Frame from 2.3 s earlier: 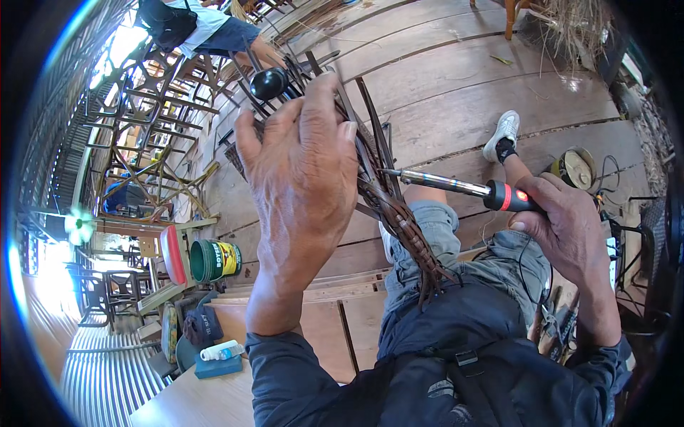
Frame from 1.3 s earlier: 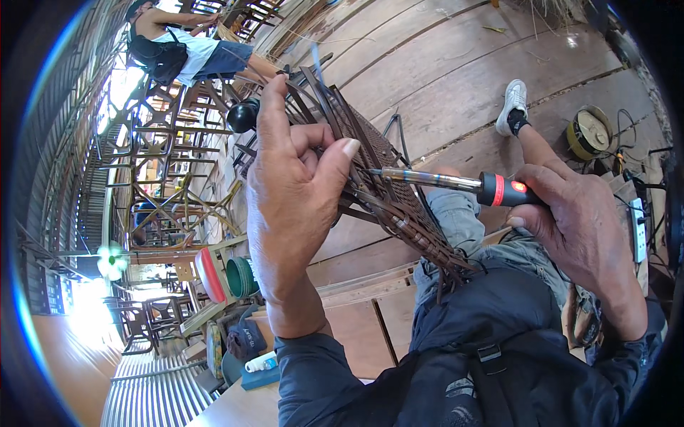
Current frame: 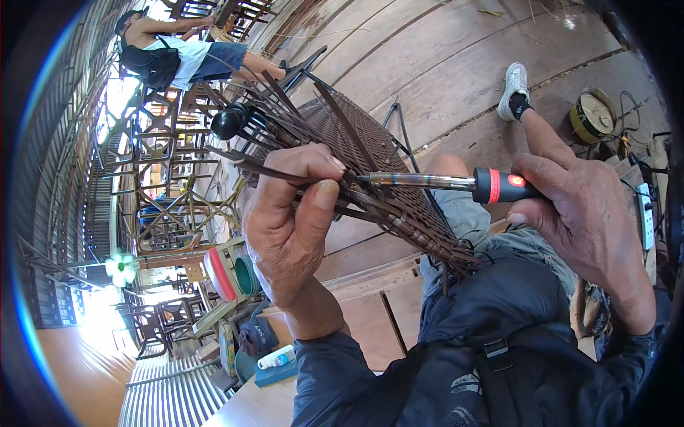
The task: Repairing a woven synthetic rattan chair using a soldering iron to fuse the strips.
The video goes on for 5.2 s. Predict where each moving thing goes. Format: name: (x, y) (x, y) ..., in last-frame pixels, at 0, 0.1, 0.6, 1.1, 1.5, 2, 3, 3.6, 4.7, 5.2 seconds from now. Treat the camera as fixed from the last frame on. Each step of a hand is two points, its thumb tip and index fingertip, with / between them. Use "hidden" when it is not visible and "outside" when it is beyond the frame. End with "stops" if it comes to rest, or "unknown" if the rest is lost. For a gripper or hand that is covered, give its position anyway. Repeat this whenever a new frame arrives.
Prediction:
soldering iron with black and red handle: (468, 184) (466, 182) (467, 180) (467, 181) (467, 182) (467, 188) (465, 192) (468, 193) (474, 185) (479, 173)
brown woven rattan chair: (358, 162) (356, 163) (350, 166) (349, 165) (350, 165) (349, 162) (344, 161) (343, 157) (323, 160) (316, 162)
left hand: (334, 180)/(331, 168) (331, 184)/(330, 172) (327, 205)/(325, 189) (323, 212)/(321, 199) (322, 217)/(322, 206) (324, 221)/(322, 210) (329, 228)/(326, 218) (335, 230)/(329, 221) (351, 224)/(343, 222) (360, 232)/(359, 236)
right hand: (508, 221)/(534, 171) (507, 221)/(533, 171) (505, 220)/(530, 165) (508, 217)/(528, 163) (506, 225)/(523, 167) (509, 229)/(524, 169) (503, 231)/(518, 174) (506, 228)/(523, 181) (511, 227)/(526, 166) (525, 213)/(525, 152)

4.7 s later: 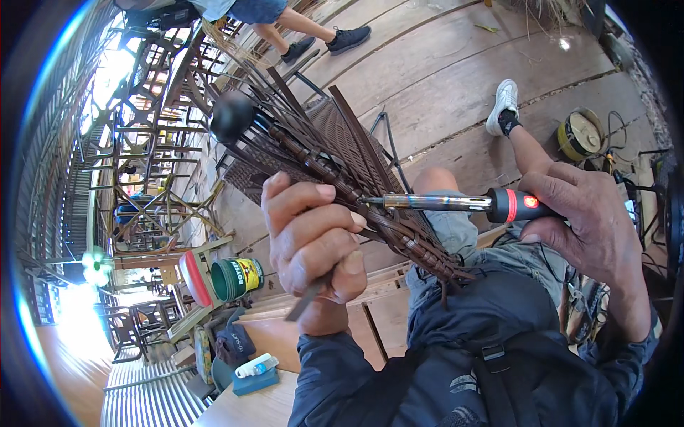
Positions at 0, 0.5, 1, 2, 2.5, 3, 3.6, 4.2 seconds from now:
soldering iron with black and red handle: (481, 204) (487, 192) (486, 191) (488, 189) (494, 188) (485, 184) (486, 189) (550, 114)
left hand: (360, 242)/(350, 239) (368, 250)/(365, 253) (366, 248)/(363, 251) (318, 223)/(323, 219) (300, 169)/(315, 192) (304, 158)/(308, 167) (299, 152)/(306, 167) (368, 263)/(307, 194)
right hand: (517, 247)/(532, 188) (529, 234)/(533, 175) (531, 229)/(535, 172) (534, 225)/(537, 170) (538, 223)/(545, 171) (525, 222)/(531, 163) (522, 224)/(532, 183) (586, 171)/(577, 144)

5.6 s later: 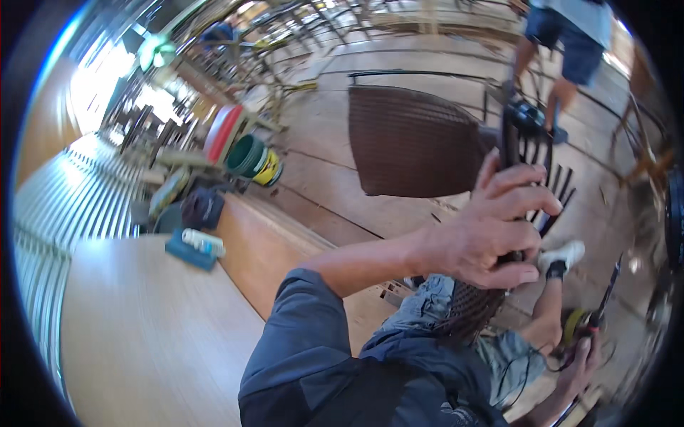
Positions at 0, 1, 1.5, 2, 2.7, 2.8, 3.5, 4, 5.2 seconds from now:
soldering iron with black and red handle: (601, 310) (537, 298) (523, 295) (532, 296) (541, 300) (539, 303) (540, 312) (550, 314) (595, 287)
brown woven rattan chair: (465, 171) (524, 205) (524, 214) (520, 214) (524, 211) (521, 211) hidden hidden (513, 199)
left hand: (522, 275)/(517, 255) (495, 223)/(512, 181) (495, 235)/(487, 161) (486, 233)/(483, 158) (445, 240)/(486, 161) (441, 239)/(482, 158) unknown
right hand: (587, 338)/(584, 328) (544, 330)/(556, 306) (533, 326)/(542, 305) (543, 330)/(556, 305) (549, 346)/(571, 315) (547, 351)/(568, 319) (544, 367)/(562, 347) (553, 364)/(575, 355) (589, 338)/(597, 321)

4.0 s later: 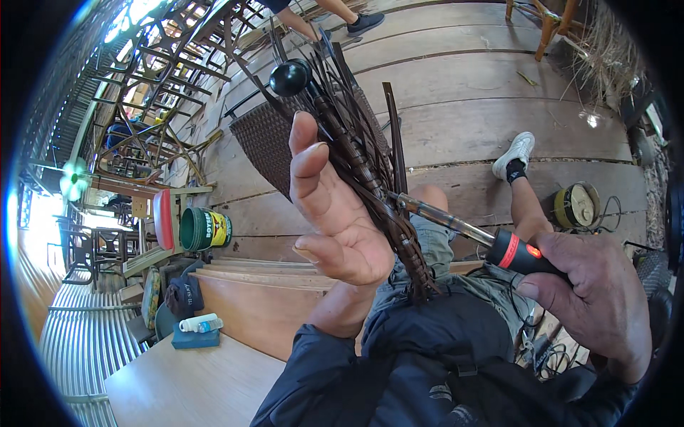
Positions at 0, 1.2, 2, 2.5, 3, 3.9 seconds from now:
soldering iron with black and red handle: (486, 240) (535, 181) (530, 168) (507, 153) (510, 157) (513, 152)
brown woven rattan chair: hidden (362, 153) (330, 162) (339, 175) stops
right hand: (517, 294)/(548, 267) (555, 243)/(563, 215) (585, 180)/(573, 134) (572, 159)/(553, 114) (570, 163)/(553, 120) (571, 155)/(554, 115)

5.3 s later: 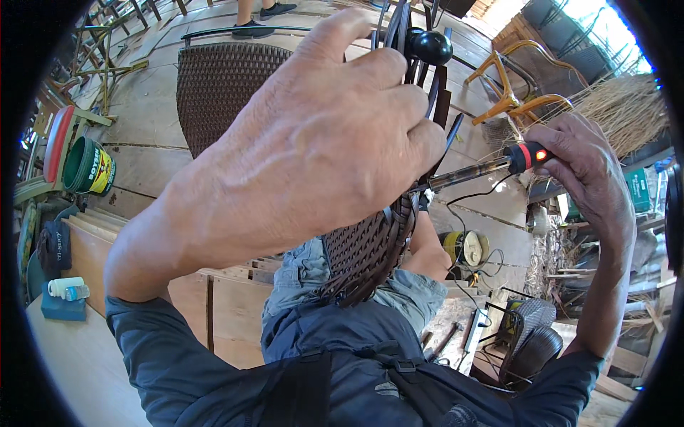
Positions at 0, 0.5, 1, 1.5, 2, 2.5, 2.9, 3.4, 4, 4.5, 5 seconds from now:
brown woven rattan chair: (342, 155) (351, 154) (351, 156) (345, 156) (344, 156) (346, 158) (353, 158) (343, 159) (347, 162) (354, 170) (354, 170)
left hand: (372, 153)/(405, 137) (381, 146)/(404, 134) (397, 134)/(413, 135) (426, 149)/(429, 146) (371, 148)/(402, 133) (384, 137)/(419, 127) (404, 138)/(438, 133) (387, 133)/(425, 124) (377, 138)/(413, 122) (362, 132)/(396, 119) (361, 128)/(390, 115)
right hand: (546, 162)/(534, 133) (542, 168)/(533, 136) (538, 175)/(531, 143) (534, 179)/(529, 148) (534, 178)/(529, 147) (539, 183)/(537, 154) (545, 189)/(542, 159) (547, 186)/(541, 156) (540, 187)/(537, 157) (539, 189)/(533, 155) (543, 187)/(540, 159)

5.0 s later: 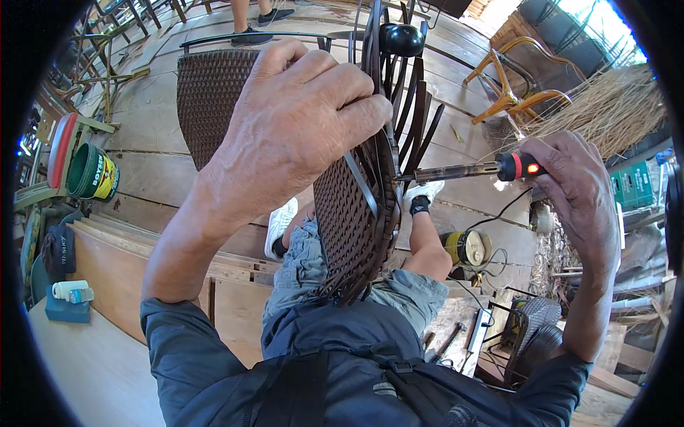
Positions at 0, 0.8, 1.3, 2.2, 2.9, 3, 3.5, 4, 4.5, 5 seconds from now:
soldering iron with black and red handle: (488, 169) (506, 162) (489, 169) (509, 163) (500, 159) (521, 158) (504, 159) (540, 147) (551, 180) (429, 119)
brown woven rattan chair: (340, 165) (343, 159) (344, 153) (337, 167) (318, 154) (325, 145) (333, 147) (335, 145) (333, 136) (346, 137)
left hand: (346, 125)/(372, 110) (352, 124)/(358, 109) (358, 118)/(355, 105) (352, 119)/(364, 99) (286, 61)/(289, 44) (277, 70)/(271, 46) (366, 200)/(332, 126) (378, 186)/(349, 107) (382, 174)/(343, 109) (352, 163)/(332, 120)
right hand: (536, 178)/(530, 149) (551, 175)/(547, 142) (540, 177)/(532, 144) (565, 167)/(552, 128) (561, 154)/(545, 120) (574, 161)/(561, 123) (561, 158)/(546, 121) (582, 164)/(578, 128) (520, 201)/(520, 186) (389, 167)/(383, 145)

